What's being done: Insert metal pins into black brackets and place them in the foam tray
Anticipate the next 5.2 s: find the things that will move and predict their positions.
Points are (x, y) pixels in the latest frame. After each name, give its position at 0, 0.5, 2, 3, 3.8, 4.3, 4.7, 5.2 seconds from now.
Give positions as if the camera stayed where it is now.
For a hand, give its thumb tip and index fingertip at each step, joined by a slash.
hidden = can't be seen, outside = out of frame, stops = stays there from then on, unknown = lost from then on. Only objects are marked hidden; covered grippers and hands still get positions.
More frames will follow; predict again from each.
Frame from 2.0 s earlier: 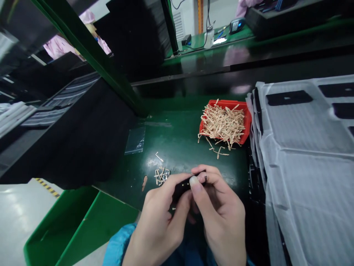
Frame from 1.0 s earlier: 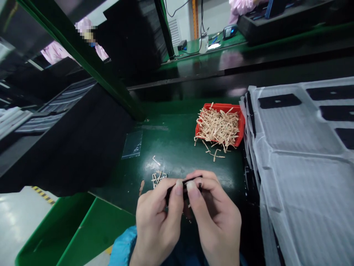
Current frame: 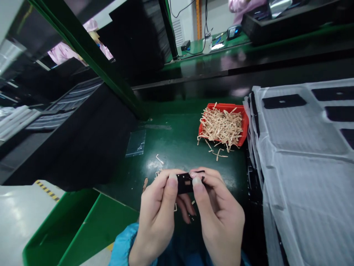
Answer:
black plastic bracket: (185, 183) (187, 182) (189, 184) (187, 186) (186, 185) (181, 190) (179, 191) (176, 188)
left hand: (177, 176)/(189, 178) (182, 175)/(188, 180) (181, 178)/(194, 178) (180, 184)/(197, 175) (177, 176)/(188, 182) (168, 175)/(176, 192) (165, 176)/(174, 196) (162, 174)/(172, 193)
right hand: (197, 182)/(190, 182) (195, 182)/(189, 184) (199, 182)/(192, 184) (194, 183)/(193, 185) (194, 185)/(189, 186) (193, 189)/(199, 173) (191, 192)/(195, 182) (188, 192)/(189, 183)

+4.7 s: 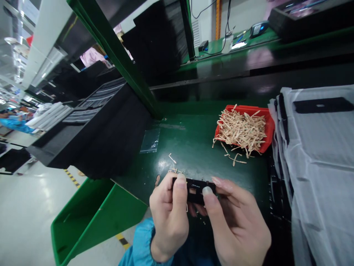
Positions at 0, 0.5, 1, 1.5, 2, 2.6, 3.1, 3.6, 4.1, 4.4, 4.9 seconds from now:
black plastic bracket: (195, 191) (193, 188) (196, 187) (197, 194) (196, 193) (197, 195) (191, 192) (183, 193) (184, 201) (183, 203) (191, 210)
left hand: (182, 174)/(189, 195) (179, 172)/(187, 192) (190, 175)/(197, 181) (192, 182)/(196, 196) (192, 183)/(196, 193) (190, 186)/(196, 193) (185, 182)/(188, 191) (189, 181)/(182, 190) (176, 182)/(181, 195) (178, 190)/(182, 198) (199, 218)/(206, 223)
right hand: (207, 194)/(212, 184) (204, 193)/(208, 184) (208, 190)/(211, 178) (208, 189)/(207, 188) (206, 189)/(207, 185) (207, 188)/(207, 192) (206, 188)/(207, 187) (202, 200)/(202, 193) (201, 207)/(194, 205) (196, 208)/(192, 203) (211, 206)/(209, 221)

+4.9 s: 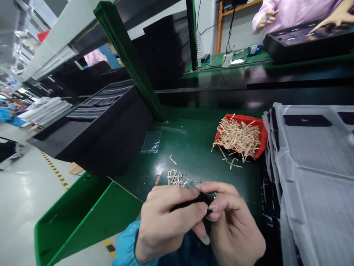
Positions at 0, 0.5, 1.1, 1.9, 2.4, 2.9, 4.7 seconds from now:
black plastic bracket: (195, 202) (193, 221) (208, 211) (195, 228) outside outside (207, 215)
left hand: (203, 208)/(210, 211) (208, 221)/(215, 217) (208, 216)/(214, 215) (185, 235)/(198, 241) outside outside (173, 181)/(180, 194)
right hand: (212, 200)/(210, 213) (219, 229)/(214, 225) (224, 208)/(213, 217) (211, 230)/(197, 242) outside outside (196, 205)/(194, 198)

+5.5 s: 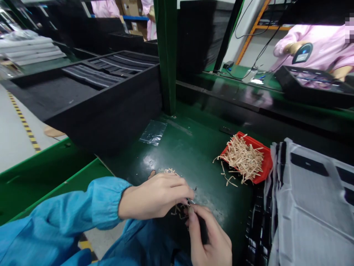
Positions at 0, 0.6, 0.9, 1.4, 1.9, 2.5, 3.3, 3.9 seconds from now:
black plastic bracket: outside outside outside outside outside (197, 157) (203, 203) (206, 206)
left hand: (184, 197)/(191, 206) (138, 148)/(158, 142) (192, 228)/(202, 149) (319, 238)/(311, 214) outside (205, 155)/(200, 153) (205, 204)/(213, 199) (203, 194)/(212, 202)
right hand: (193, 213)/(187, 212) (229, 214)/(240, 201) (219, 211)/(194, 198) (225, 211)/(209, 209) (226, 216)/(209, 208) (224, 219)/(222, 221) (213, 202)/(223, 200) (208, 209)/(225, 199)

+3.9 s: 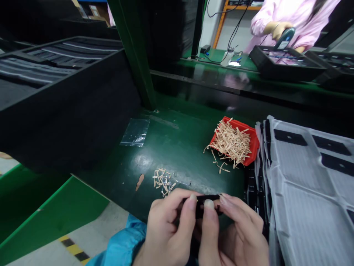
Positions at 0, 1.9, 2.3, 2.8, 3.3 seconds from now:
black plastic bracket: (202, 205) (200, 246) (210, 246) (209, 259) (206, 240)
left hand: (197, 195)/(208, 199) (198, 261)/(212, 258) (209, 258)/(212, 256) outside (210, 254)/(227, 264)
right hand: (205, 207)/(220, 197) (222, 251)/(216, 256) (227, 236)/(218, 260) unknown

